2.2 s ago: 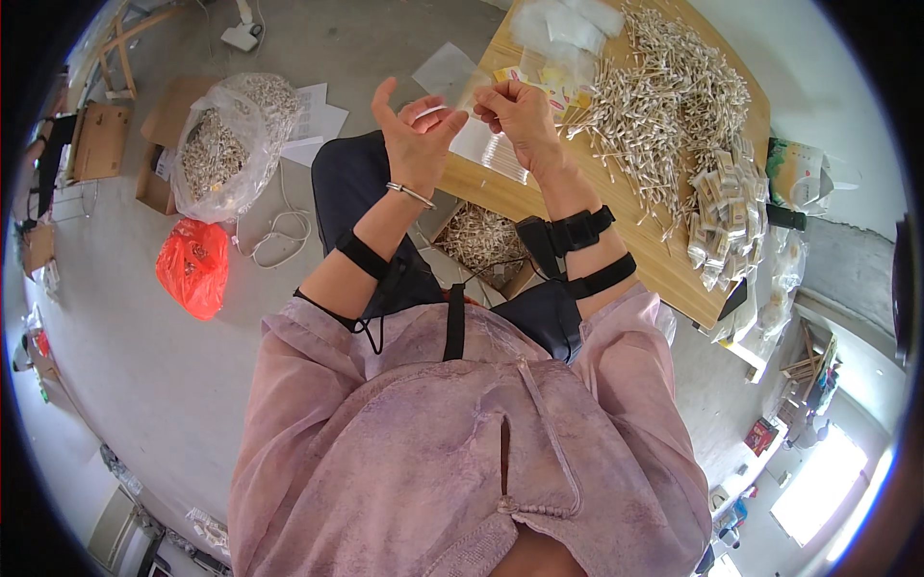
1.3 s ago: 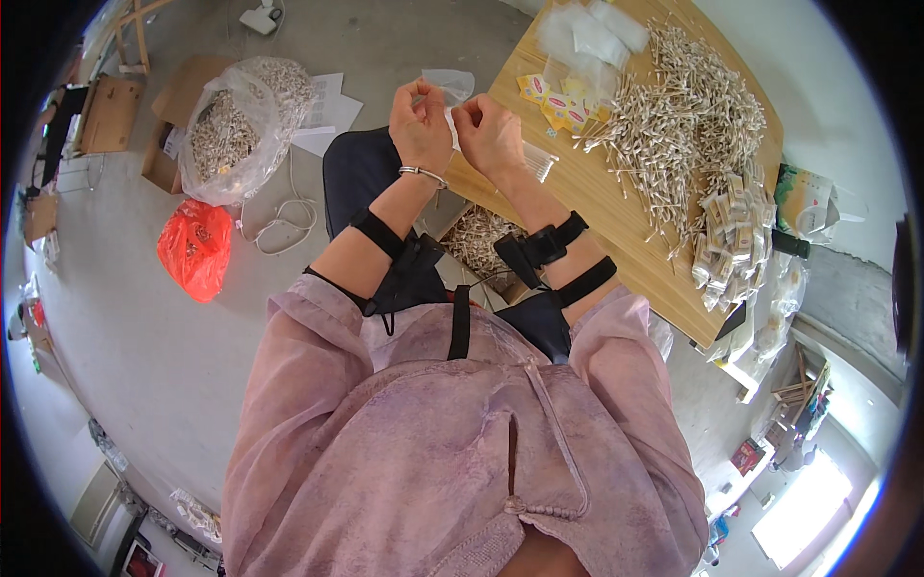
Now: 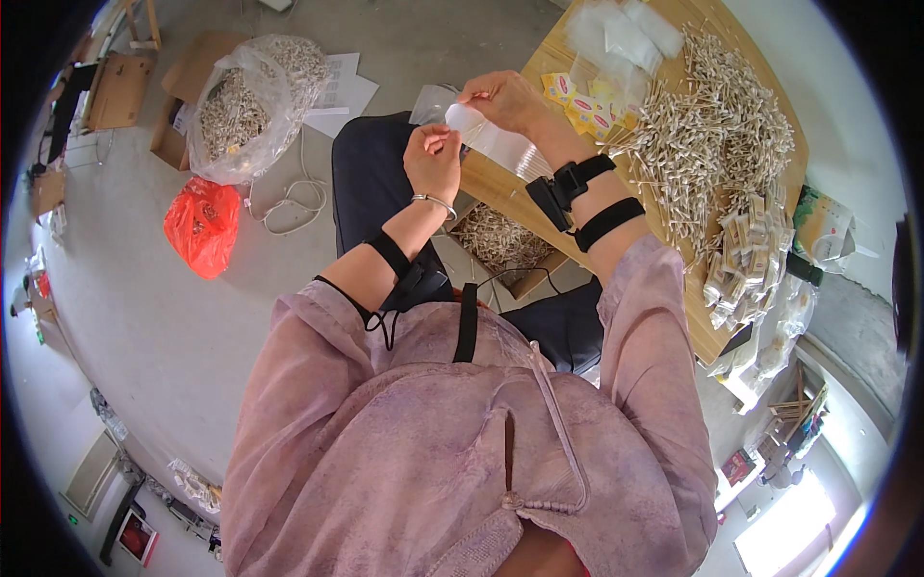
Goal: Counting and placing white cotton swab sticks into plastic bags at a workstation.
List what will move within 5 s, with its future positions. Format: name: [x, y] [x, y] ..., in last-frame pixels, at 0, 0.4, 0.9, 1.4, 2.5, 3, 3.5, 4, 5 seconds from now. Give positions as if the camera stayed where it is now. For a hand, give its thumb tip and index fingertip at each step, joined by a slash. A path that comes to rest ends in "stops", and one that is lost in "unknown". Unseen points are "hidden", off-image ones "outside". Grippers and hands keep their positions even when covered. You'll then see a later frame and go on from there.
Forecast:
left hand: [457, 132]/[445, 130] [450, 123]/[424, 123] [451, 124]/[420, 118] [458, 126]/[420, 116] [444, 123]/[417, 116] [452, 123]/[415, 116] [465, 133]/[422, 114] [464, 134]/[418, 111] [491, 161]/[480, 108]
right hand: [467, 103]/[461, 101] [474, 93]/[470, 90] [469, 102]/[474, 101] [464, 99]/[466, 98] [467, 102]/[468, 103] [476, 99]/[478, 102] [479, 103]/[483, 103] [476, 108]/[477, 111] [555, 202]/[589, 174]

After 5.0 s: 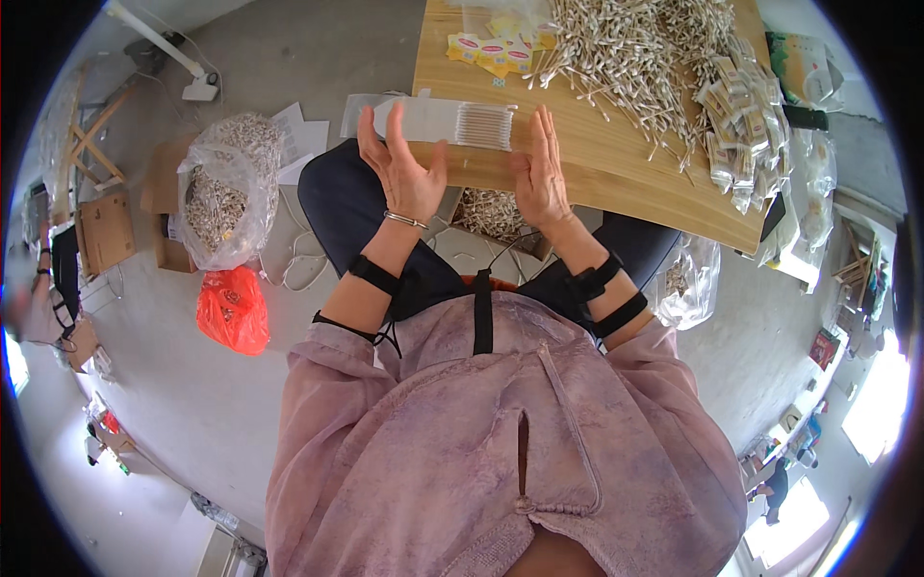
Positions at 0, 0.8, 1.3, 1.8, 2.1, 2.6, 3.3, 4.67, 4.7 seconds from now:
single cotton swab: hidden [490, 110] [484, 105] [500, 91] [524, 84] [550, 111] [540, 105] [474, 105] [474, 106]
left hand: [438, 145]/[397, 105] [448, 120]/[429, 94] [443, 112]/[430, 88] [489, 97]/[489, 89] [513, 94]/[519, 99] [502, 92]/[535, 119] [527, 128]/[531, 139] [445, 109]/[441, 82] [446, 109]/[443, 81]
right hand: [518, 154]/[536, 112] [526, 110]/[522, 100] [500, 106]/[502, 102] [512, 97]/[510, 91] [540, 86]/[535, 87] [560, 92]/[547, 99] [546, 97]/[538, 105] [494, 114]/[492, 104] [493, 113]/[490, 102]

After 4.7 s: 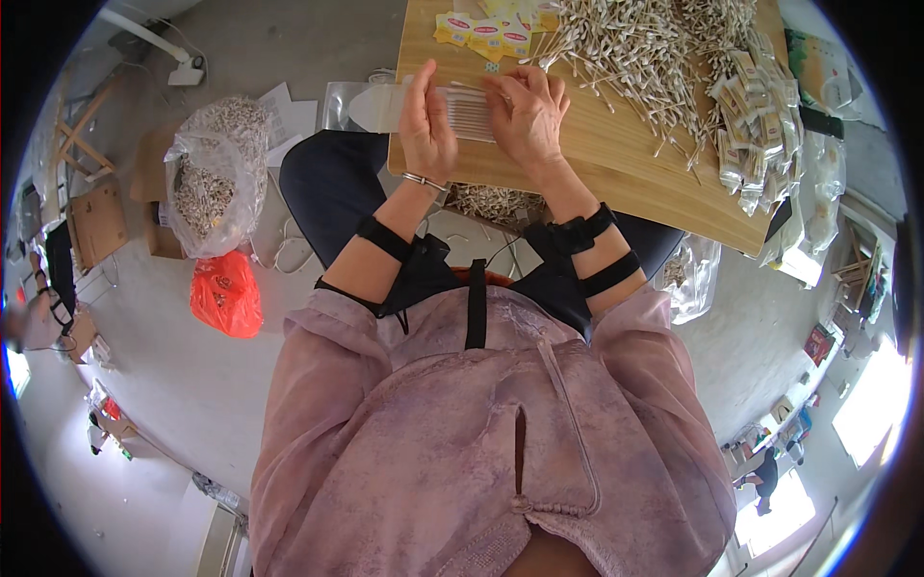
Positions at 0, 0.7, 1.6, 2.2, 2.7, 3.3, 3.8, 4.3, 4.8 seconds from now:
left hand: [436, 94]/[433, 63] [435, 97]/[439, 67] [421, 92]/[448, 72] [422, 92]/[448, 71] [431, 88]/[450, 73] [458, 135]/[458, 125] [462, 130]/[458, 130] [441, 131]/[453, 106] [444, 141]/[455, 118]
right hand: [489, 96]/[486, 85] [513, 100]/[510, 75] [467, 146]/[484, 87] [453, 148]/[476, 95] [447, 146]/[474, 95] [452, 147]/[474, 92] [461, 149]/[478, 95] [456, 156]/[476, 98] [456, 158]/[476, 103]

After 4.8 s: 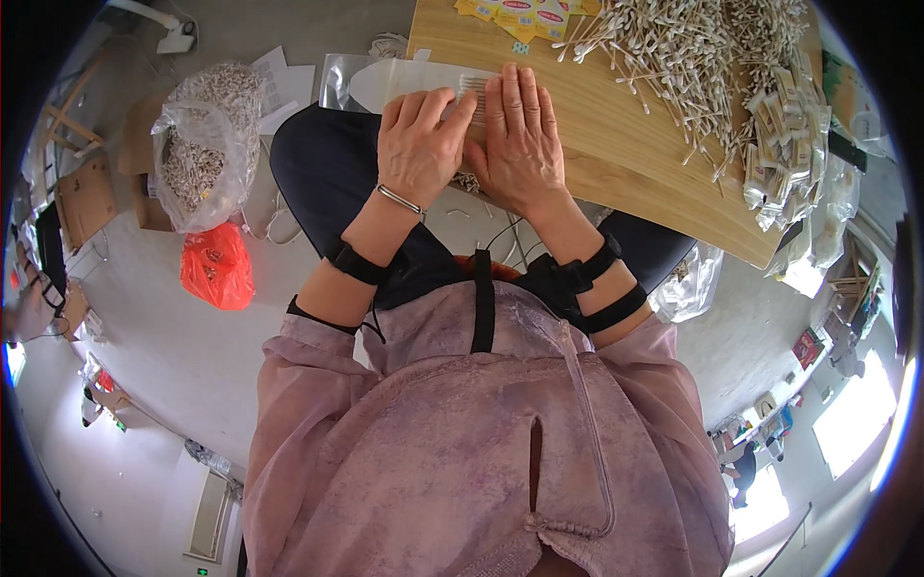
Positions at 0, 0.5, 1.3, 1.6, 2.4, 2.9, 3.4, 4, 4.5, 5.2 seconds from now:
row of cotton swabs: [475, 98] [471, 100] [468, 95] [469, 95] [483, 101] [483, 101] [497, 102] [502, 96] [493, 95] [489, 96]
left hand: [456, 122]/[471, 99] [456, 88]/[450, 88] [458, 78]/[449, 75] [457, 75]/[447, 73] [462, 69]/[450, 65] [472, 66]/[462, 64] [478, 103]/[482, 86] [493, 75]/[485, 68] [484, 82]/[475, 48] [436, 70]/[438, 37]
right hand: [468, 141]/[495, 83] [465, 140]/[494, 80] [462, 133]/[484, 82] [461, 133]/[482, 80] [505, 87]/[507, 83] [505, 80]/[508, 76] [555, 165]/[558, 159] [524, 57]/[520, 35] [509, 77]/[499, 65] [526, 76]/[524, 69]

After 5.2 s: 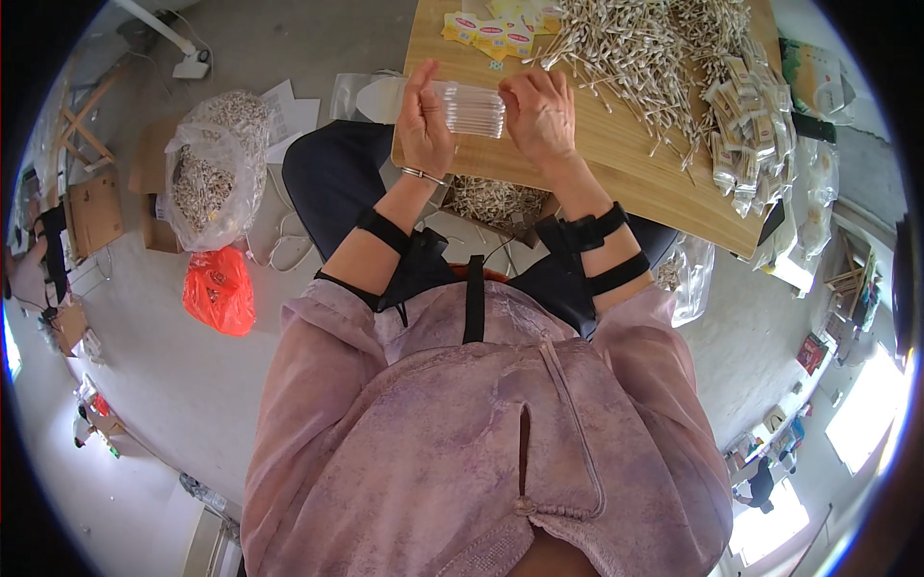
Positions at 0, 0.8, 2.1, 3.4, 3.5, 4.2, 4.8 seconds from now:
single cotton swab: hidden hidden hidden hidden hidden [572, 91] [535, 88]
left hand: [428, 88]/[430, 62] [444, 93]/[451, 65] [441, 89]/[453, 73] [436, 84]/[449, 70] [436, 84]/[448, 71] [448, 85]/[449, 68] [500, 83]/[503, 85]
right hand: [505, 96]/[503, 89] [520, 98]/[514, 79] [547, 81]/[548, 83] [552, 117]/[556, 112] [561, 105]/[567, 101] [570, 96]/[557, 103] [541, 110]/[536, 94]

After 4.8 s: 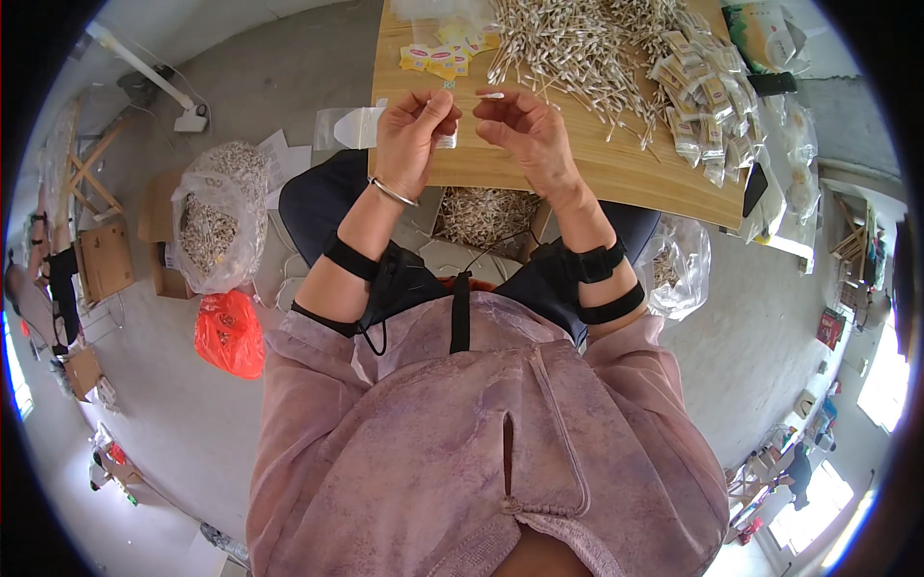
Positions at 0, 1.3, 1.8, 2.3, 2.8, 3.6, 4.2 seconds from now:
row of cotton swabs: [445, 138] [445, 138] [445, 138] [445, 138] [445, 138] [422, 126] [424, 123]
single cotton swab: [476, 95] [498, 196] hidden hidden hidden hidden hidden
single cotton swab: hidden hidden [540, 102] [484, 92] [452, 112] [427, 112] hidden
left hand: [445, 96]/[450, 99] [436, 140]/[420, 114] [434, 129]/[415, 102] [465, 84]/[461, 67] [411, 106]/[411, 100] [392, 118]/[400, 93] [391, 114]/[406, 93]
right hand: [484, 112]/[479, 100] [497, 202]/[501, 198] [544, 107]/[550, 108] [492, 119]/[491, 118] [473, 124]/[474, 120] [450, 117]/[444, 107] [463, 114]/[455, 94]

